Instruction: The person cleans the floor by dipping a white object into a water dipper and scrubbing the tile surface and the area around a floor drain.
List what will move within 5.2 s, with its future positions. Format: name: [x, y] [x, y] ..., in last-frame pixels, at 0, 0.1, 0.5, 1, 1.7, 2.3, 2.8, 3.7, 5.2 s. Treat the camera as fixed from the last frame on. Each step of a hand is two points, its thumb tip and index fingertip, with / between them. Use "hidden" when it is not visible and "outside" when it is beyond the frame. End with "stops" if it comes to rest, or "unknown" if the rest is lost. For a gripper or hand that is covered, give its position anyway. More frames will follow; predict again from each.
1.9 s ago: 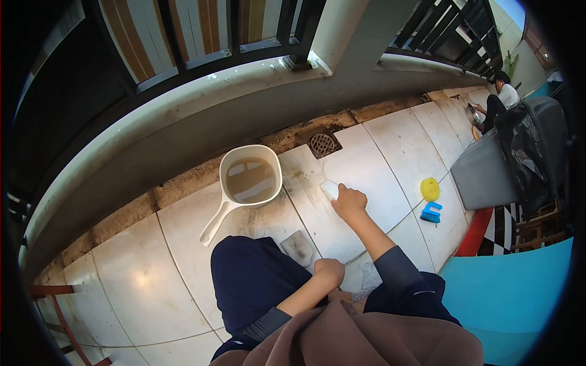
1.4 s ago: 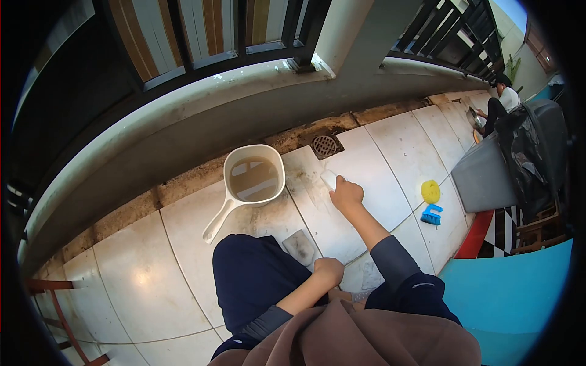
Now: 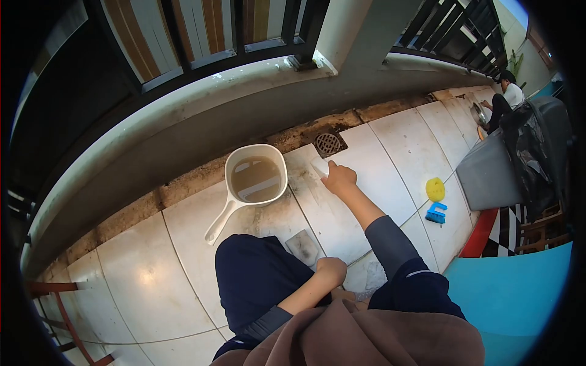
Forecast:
white scrub brush: [322, 169] [329, 184] [322, 188] [310, 174] [304, 162] [307, 172] [315, 185] [313, 188] [299, 149]
right hand: [323, 179]/[334, 168] [332, 198]/[342, 185] [324, 201]/[335, 190] [317, 185]/[323, 174] [307, 174]/[317, 162] [309, 183]/[319, 173] [317, 199]/[328, 188] [321, 201]/[326, 190] [306, 157]/[308, 150]

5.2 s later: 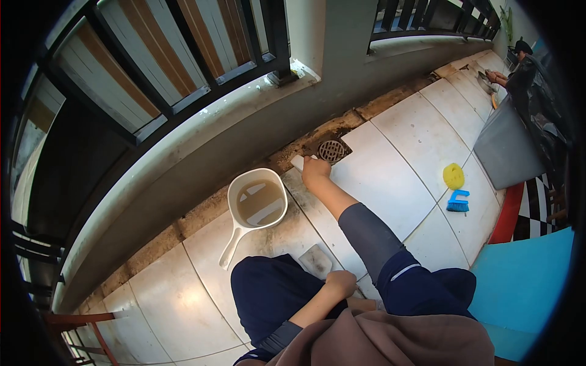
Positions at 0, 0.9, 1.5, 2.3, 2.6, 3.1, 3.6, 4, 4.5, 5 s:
white scrub brush: [300, 164] [297, 170] [300, 167] [304, 168] [320, 205] [305, 173] [329, 214] [306, 182] [300, 202] [316, 203]
right hand: [308, 170]/[310, 163] [309, 177]/[309, 168] [307, 173]/[307, 166] [310, 178]/[314, 166] [326, 217]/[334, 205] [309, 185]/[317, 173] [335, 228]/[343, 214] [314, 191]/[318, 180] [308, 213]/[313, 202] [324, 215]/[329, 202]

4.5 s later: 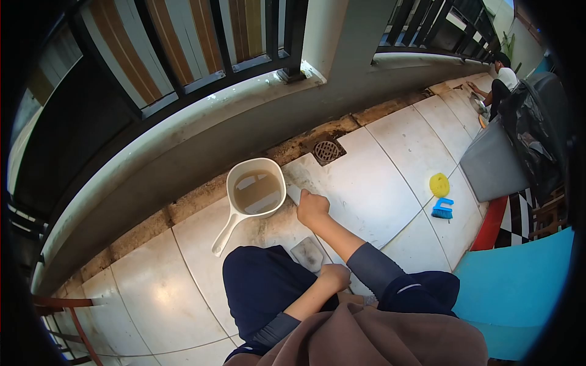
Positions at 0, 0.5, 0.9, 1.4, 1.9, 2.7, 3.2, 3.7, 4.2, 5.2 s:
white scrub brush: [296, 195] [310, 197] [306, 178] [321, 194] [311, 165] [352, 237] [329, 188] [355, 233] [359, 256] [357, 257]
right hand: [302, 206]/[308, 196] [317, 209]/[323, 198] [315, 189]/[319, 179] [328, 206]/[335, 196] [318, 174]/[323, 163] [357, 250]/[366, 236] [334, 199]/[342, 188] [355, 248]/[369, 235] [356, 265]/[361, 259] [354, 268]/[360, 260]

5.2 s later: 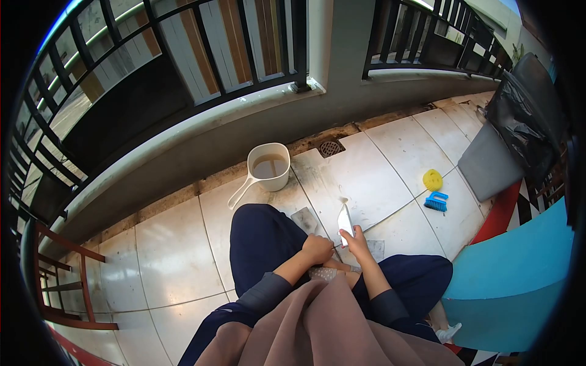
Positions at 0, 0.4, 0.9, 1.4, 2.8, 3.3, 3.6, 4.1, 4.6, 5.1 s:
white scrub brush: [345, 224] [344, 224] [344, 225] [344, 225] [345, 225] [344, 226] [351, 225] [353, 226] [354, 203] [351, 205]
right hand: [341, 231]/[349, 230] [340, 231]/[349, 229] [340, 231]/[349, 229] [341, 231]/[349, 229] [340, 232]/[348, 229] [342, 230]/[352, 228] [347, 234]/[360, 225] [352, 236]/[362, 225] [353, 212]/[363, 203] [350, 215]/[359, 204]

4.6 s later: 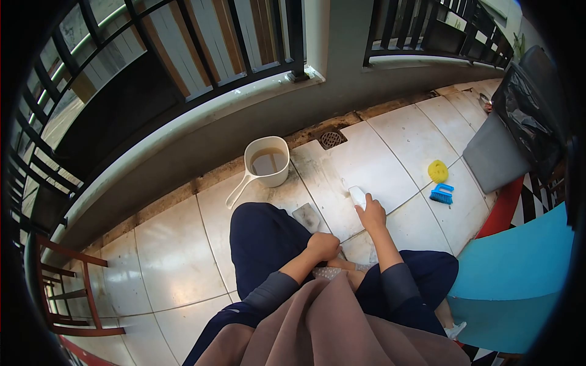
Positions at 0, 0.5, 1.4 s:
white scrub brush: [358, 199] [354, 200] [345, 186]
right hand: [357, 207]/[368, 198] [354, 210]/[363, 199] [347, 194]/[353, 182]

